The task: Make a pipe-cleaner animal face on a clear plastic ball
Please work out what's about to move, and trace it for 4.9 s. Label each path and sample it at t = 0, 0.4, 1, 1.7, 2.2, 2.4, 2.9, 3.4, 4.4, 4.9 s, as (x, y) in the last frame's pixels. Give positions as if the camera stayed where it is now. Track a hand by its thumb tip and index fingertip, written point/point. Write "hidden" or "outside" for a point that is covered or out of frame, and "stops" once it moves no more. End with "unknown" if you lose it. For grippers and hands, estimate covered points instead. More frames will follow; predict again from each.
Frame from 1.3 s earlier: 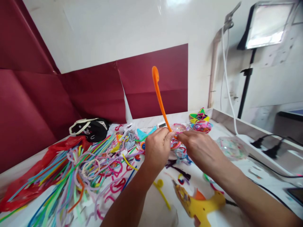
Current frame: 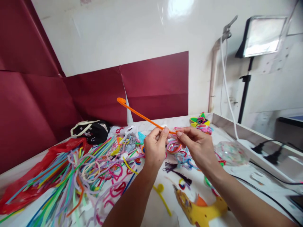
orange pipe cleaner with curled ends: (146, 118) (148, 111) (179, 106) (146, 121) (147, 118) (148, 116) (149, 114) (162, 109) (150, 121) (152, 117)
left hand: (167, 128)/(169, 136) (169, 130)/(169, 141) (176, 138)/(177, 147) (168, 129)/(169, 136) (170, 129)/(171, 139) (169, 130)/(171, 139) (170, 132)/(169, 143) (174, 135)/(174, 143) (167, 129)/(167, 136) (170, 131)/(170, 138)
right hand: (177, 133)/(176, 134) (179, 136)/(177, 139) (183, 144)/(184, 151) (173, 135)/(173, 137) (175, 134)/(173, 135) (176, 134)/(175, 135) (178, 136)/(178, 140) (185, 142)/(180, 143) (172, 137)/(174, 139) (176, 137)/(178, 143)

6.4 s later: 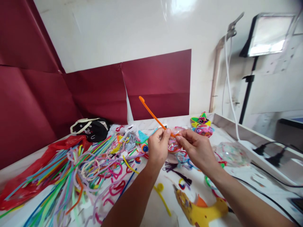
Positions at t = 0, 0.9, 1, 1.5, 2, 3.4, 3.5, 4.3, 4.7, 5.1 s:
orange pipe cleaner with curled ends: (156, 119) (166, 120) (161, 120) (158, 125) (166, 117) (161, 122) (163, 122) (163, 127) (161, 129) (162, 125)
left hand: (169, 129)/(170, 139) (175, 133)/(174, 142) (172, 130)/(171, 140) (171, 128)/(171, 136) (175, 134)/(174, 144) (172, 130)/(172, 139) (173, 131)/(173, 140) (173, 129)/(172, 137) (172, 128)/(171, 135) (173, 131)/(172, 139)
right hand: (177, 137)/(177, 142) (182, 143)/(182, 147) (178, 141)/(180, 145) (176, 136)/(176, 140) (179, 141)/(183, 149) (177, 139)/(181, 147) (178, 140)/(182, 148) (178, 139)/(180, 144) (176, 136)/(176, 139) (177, 139)/(183, 147)

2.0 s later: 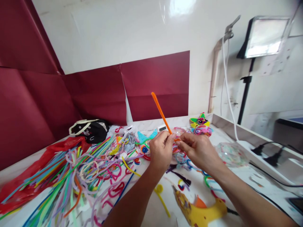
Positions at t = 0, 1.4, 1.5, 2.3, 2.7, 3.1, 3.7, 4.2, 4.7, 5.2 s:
orange pipe cleaner with curled ends: (164, 119) (159, 123) (162, 123) (161, 128) (160, 130) (161, 126) (169, 126) (161, 129) (161, 129) (166, 127)
left hand: (174, 135)/(172, 145) (171, 131)/(171, 139) (172, 132)/(172, 141) (171, 130)/(171, 138) (171, 129)/(170, 136) (171, 132)/(171, 140) (176, 137)/(174, 146) (170, 128)/(169, 136) (169, 129)/(169, 139) (173, 134)/(172, 145)
right hand: (178, 142)/(182, 150) (176, 140)/(180, 148) (177, 141)/(181, 149) (177, 140)/(179, 145) (175, 137)/(175, 140) (176, 140)/(182, 148) (181, 144)/(183, 151) (174, 141)/(176, 143) (174, 137)/(176, 144) (178, 143)/(182, 151)

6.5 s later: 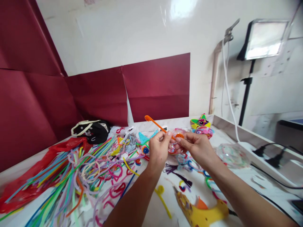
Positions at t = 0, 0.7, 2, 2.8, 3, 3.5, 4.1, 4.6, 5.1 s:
orange pipe cleaner with curled ends: (164, 131) (169, 130) (184, 143) (178, 156) (177, 157) (177, 157) (177, 151) (179, 147) (173, 147)
left hand: (171, 132)/(171, 141) (175, 137)/(173, 147) (186, 148)/(179, 160) (186, 150)/(185, 161) (187, 151)/(184, 162) (185, 151)/(183, 161) (184, 144)/(181, 154) (184, 139)/(182, 148) (180, 139)/(177, 149)
right hand: (174, 138)/(177, 145) (179, 144)/(184, 154) (198, 127)/(191, 125) (193, 141)/(194, 147) (194, 144)/(194, 149) (195, 145)/(196, 150) (191, 139)/(192, 143) (186, 131)/(188, 133) (186, 135)/(187, 137)

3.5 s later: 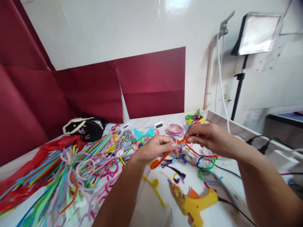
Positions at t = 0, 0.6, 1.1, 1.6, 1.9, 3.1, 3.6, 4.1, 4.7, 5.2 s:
orange pipe cleaner with curled ends: (169, 151) (170, 145) (171, 142) (165, 142) (166, 146) (162, 142) (164, 147) (165, 142) (164, 141) (165, 145)
left hand: (178, 145)/(176, 155) (176, 138)/(174, 148) (176, 133)/(174, 143) (173, 134)/(170, 144) (175, 140)/(171, 149) (170, 133)/(168, 142) (176, 139)/(171, 148) (172, 133)/(169, 141) (171, 132)/(168, 140) (175, 136)/(170, 144)
right hand: (187, 139)/(188, 144) (183, 133)/(185, 138) (178, 126)/(180, 128) (179, 129)/(180, 131) (183, 136)/(184, 140) (173, 132)/(174, 134) (180, 137)/(181, 142) (178, 132)/(178, 136) (174, 131)/(174, 134) (179, 135)/(179, 141)

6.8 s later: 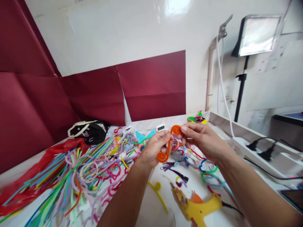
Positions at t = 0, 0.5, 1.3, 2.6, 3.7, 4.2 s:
orange pipe cleaner with curled ends: (169, 143) (163, 132) (164, 132) (161, 131) (168, 134) (164, 131)
left hand: (172, 133)/(171, 140) (162, 126)/(162, 131) (163, 128)/(162, 131) (159, 129)/(159, 134) (169, 131)/(166, 136) (164, 130)/(161, 135)
right hand: (179, 128)/(180, 136) (169, 145)/(170, 149) (168, 143)/(174, 150) (171, 134)/(172, 137) (168, 147)/(175, 149) (166, 141)/(172, 142)

